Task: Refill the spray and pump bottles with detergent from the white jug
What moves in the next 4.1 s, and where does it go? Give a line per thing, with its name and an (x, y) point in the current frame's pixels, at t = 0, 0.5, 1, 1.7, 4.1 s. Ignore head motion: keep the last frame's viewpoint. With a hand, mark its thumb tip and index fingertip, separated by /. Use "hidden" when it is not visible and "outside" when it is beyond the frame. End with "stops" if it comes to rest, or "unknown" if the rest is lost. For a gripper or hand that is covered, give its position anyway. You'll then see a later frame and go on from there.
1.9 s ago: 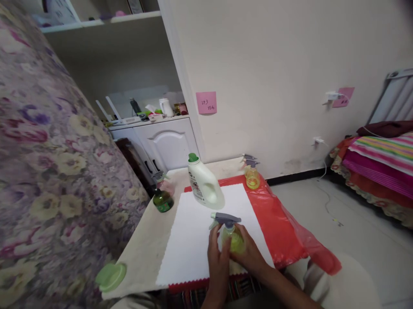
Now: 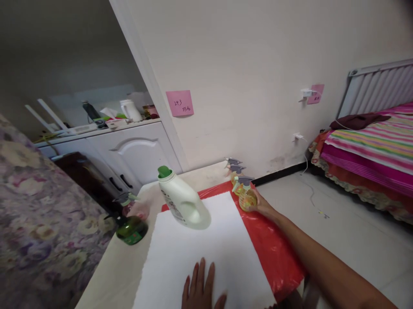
dark green bottle: (132, 230) (132, 230) (132, 230) (132, 230) outside
black pump head with white tube: (116, 217) (116, 217) (116, 217) (116, 217) (190, 297)
left hand: (215, 290)/(214, 266) (216, 290)/(214, 265) (218, 292)/(215, 265) (221, 293)/(214, 267) outside/(204, 286)

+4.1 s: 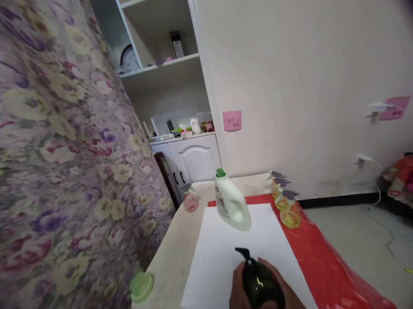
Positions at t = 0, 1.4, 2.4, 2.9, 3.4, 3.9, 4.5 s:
dark green bottle: (262, 288) outside outside outside outside outside outside
black pump head with white tube: (248, 258) (248, 273) (250, 269) (251, 266) (254, 272) (252, 272) (250, 270)
left hand: outside/(253, 263) (259, 282)/(253, 267) (257, 279)/(249, 272) (254, 278)/(251, 267) (253, 281)/(257, 270) (253, 280)/(252, 268) (257, 279)/(250, 269)
right hand: (265, 296)/(259, 260) outside/(253, 283) outside/(257, 286) outside/(258, 286) outside/(257, 286) outside/(259, 295) outside/(257, 289)

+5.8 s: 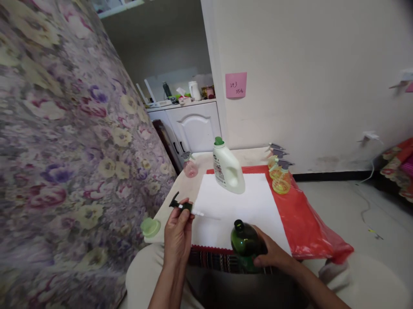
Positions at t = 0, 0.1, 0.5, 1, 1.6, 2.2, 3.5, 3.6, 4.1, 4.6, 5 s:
dark green bottle: (248, 245) (249, 241) (243, 236) (216, 218) (214, 215) stops
black pump head with white tube: (185, 207) (180, 207) (182, 201) (192, 190) (195, 190) (193, 187) (191, 191) stops
white detergent jug: (228, 168) (228, 168) (228, 168) (228, 168) (228, 168) (228, 168) (230, 165) (235, 167) (256, 207) (259, 208) (261, 209)
left hand: (188, 209)/(185, 200) (183, 209)/(180, 201) (185, 196)/(185, 200) (192, 188)/(192, 188) (196, 191)/(196, 192) (192, 189)/(194, 186) (212, 210)/(214, 200) stops
right hand: (258, 267)/(242, 226) (257, 261)/(244, 222) (247, 249)/(244, 219) (215, 231)/(222, 206) (212, 227)/(220, 202) (230, 207)/(236, 195) (230, 159)/(235, 171) (234, 161)/(241, 174) (246, 200)/(257, 204) unknown

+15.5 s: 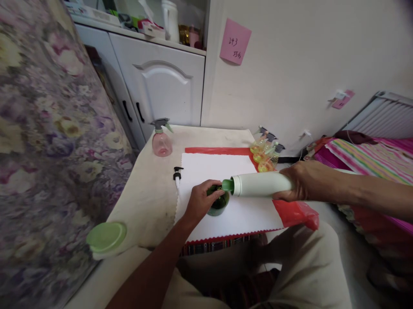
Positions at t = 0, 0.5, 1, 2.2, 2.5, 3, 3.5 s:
white detergent jug: (274, 185) (274, 184) (273, 184) (274, 185) (273, 185) (278, 194) (265, 174)
right hand: (276, 196)/(287, 188) (275, 195)/(288, 189) (274, 195)/(287, 188) (274, 195)/(286, 187) (275, 195)/(286, 188) (273, 200)/(283, 196) (269, 159)/(283, 174)

